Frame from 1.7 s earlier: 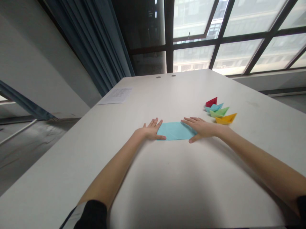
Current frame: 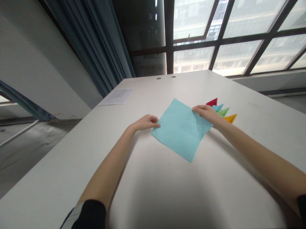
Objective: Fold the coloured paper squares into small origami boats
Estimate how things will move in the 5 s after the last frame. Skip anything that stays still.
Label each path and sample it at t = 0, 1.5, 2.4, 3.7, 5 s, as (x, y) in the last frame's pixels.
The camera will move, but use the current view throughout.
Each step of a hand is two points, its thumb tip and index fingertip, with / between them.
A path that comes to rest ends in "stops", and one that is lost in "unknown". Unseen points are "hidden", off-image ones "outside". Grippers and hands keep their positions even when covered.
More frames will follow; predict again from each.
light blue paper square: (182, 129) (177, 129) (176, 132) (174, 133) (177, 125)
left hand: (161, 127)/(157, 127) (151, 123)/(156, 123) (174, 132)/(172, 127) (172, 136)/(159, 120) (168, 128)/(160, 121)
right hand: (193, 109)/(192, 112) (200, 122)/(197, 122) (181, 134)/(177, 128) (185, 140)/(178, 127) (188, 118)/(189, 105)

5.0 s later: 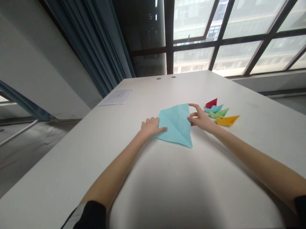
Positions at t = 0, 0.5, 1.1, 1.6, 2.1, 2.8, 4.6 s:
light blue paper square: (176, 125) (176, 132) (175, 131) (176, 130) (177, 136) (176, 135) (179, 120)
left hand: (168, 128)/(160, 121) (164, 135)/(162, 121) (157, 134)/(156, 117) (152, 128)/(156, 128) (152, 127)/(158, 129) (176, 140)/(163, 124) (166, 115)/(157, 113)
right hand: (187, 118)/(188, 106) (189, 127)/(188, 117) (192, 127)/(190, 121) (199, 125)/(196, 125) (198, 124)/(194, 126) (182, 143)/(184, 125) (190, 113)/(191, 118)

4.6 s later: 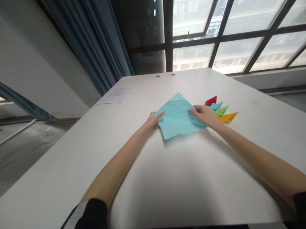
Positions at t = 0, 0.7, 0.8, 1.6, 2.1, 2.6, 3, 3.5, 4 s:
light blue paper square: (179, 117) (178, 114) (176, 114) (176, 118) (179, 120) (175, 121) (174, 120) (179, 120) (181, 126)
left hand: (165, 112)/(156, 110) (166, 116)/(166, 112) (164, 115)/(164, 110) (169, 112)/(168, 110) (173, 113)/(171, 114) (169, 114)/(166, 109) (169, 113)/(166, 113) (169, 126)/(170, 115) (175, 131)/(177, 128)
right hand: (190, 110)/(190, 115) (193, 110)/(189, 108) (190, 112)/(187, 108) (184, 112)/(182, 111) (185, 111)/(184, 110) (180, 122)/(179, 111) (179, 124)/(178, 112) (187, 113)/(188, 107) (185, 117)/(183, 115)

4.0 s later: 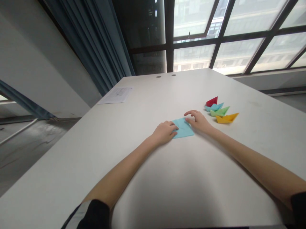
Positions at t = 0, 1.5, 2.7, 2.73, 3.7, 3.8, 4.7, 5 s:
light blue paper square: (182, 128) (178, 124) stops
left hand: (176, 133)/(178, 130) (167, 126)/(170, 125) (177, 129)/(173, 127) (177, 129)/(173, 127) (179, 131)/(171, 127) (178, 130)/(169, 127) (170, 126)/(169, 121) (168, 126)/(170, 123)
right hand: (186, 119)/(184, 116) (191, 123)/(185, 123) (187, 133)/(184, 139) (187, 132)/(184, 138) (180, 132)/(181, 123) stops

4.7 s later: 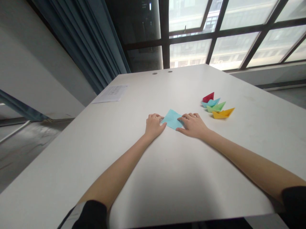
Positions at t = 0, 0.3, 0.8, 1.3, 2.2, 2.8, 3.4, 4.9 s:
light blue paper square: (173, 119) (173, 120) (174, 119) (173, 119) (173, 119) (173, 119) (174, 111) (172, 119)
left hand: (166, 123)/(164, 118) (164, 123)/(166, 120) (164, 125)/(167, 126) (164, 126)/(169, 125) (166, 126)/(167, 124) (163, 120)/(161, 123) (168, 118)/(162, 117) (162, 117)/(162, 118)
right hand: (177, 129)/(179, 120) (177, 129)/(179, 120) (177, 129)/(179, 120) (177, 133)/(176, 129) (177, 134)/(176, 132) (178, 134)/(176, 130) (179, 121)/(183, 119) (177, 132)/(175, 129)

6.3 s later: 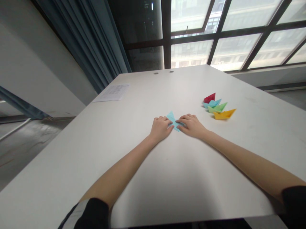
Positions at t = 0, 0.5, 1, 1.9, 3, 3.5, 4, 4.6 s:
left hand: (174, 126)/(173, 124) (165, 121)/(163, 119) (164, 122)/(166, 121) (168, 123)/(170, 121) (174, 124)/(176, 120) (175, 119)/(173, 113) (176, 120)/(171, 113) (175, 123)/(171, 114)
right hand: (178, 127)/(176, 123) (178, 127)/(176, 122) (178, 127)/(176, 122) (183, 129)/(178, 131) (178, 127)/(175, 126) (176, 124)/(175, 117) (177, 124)/(174, 119) (179, 126)/(174, 121)

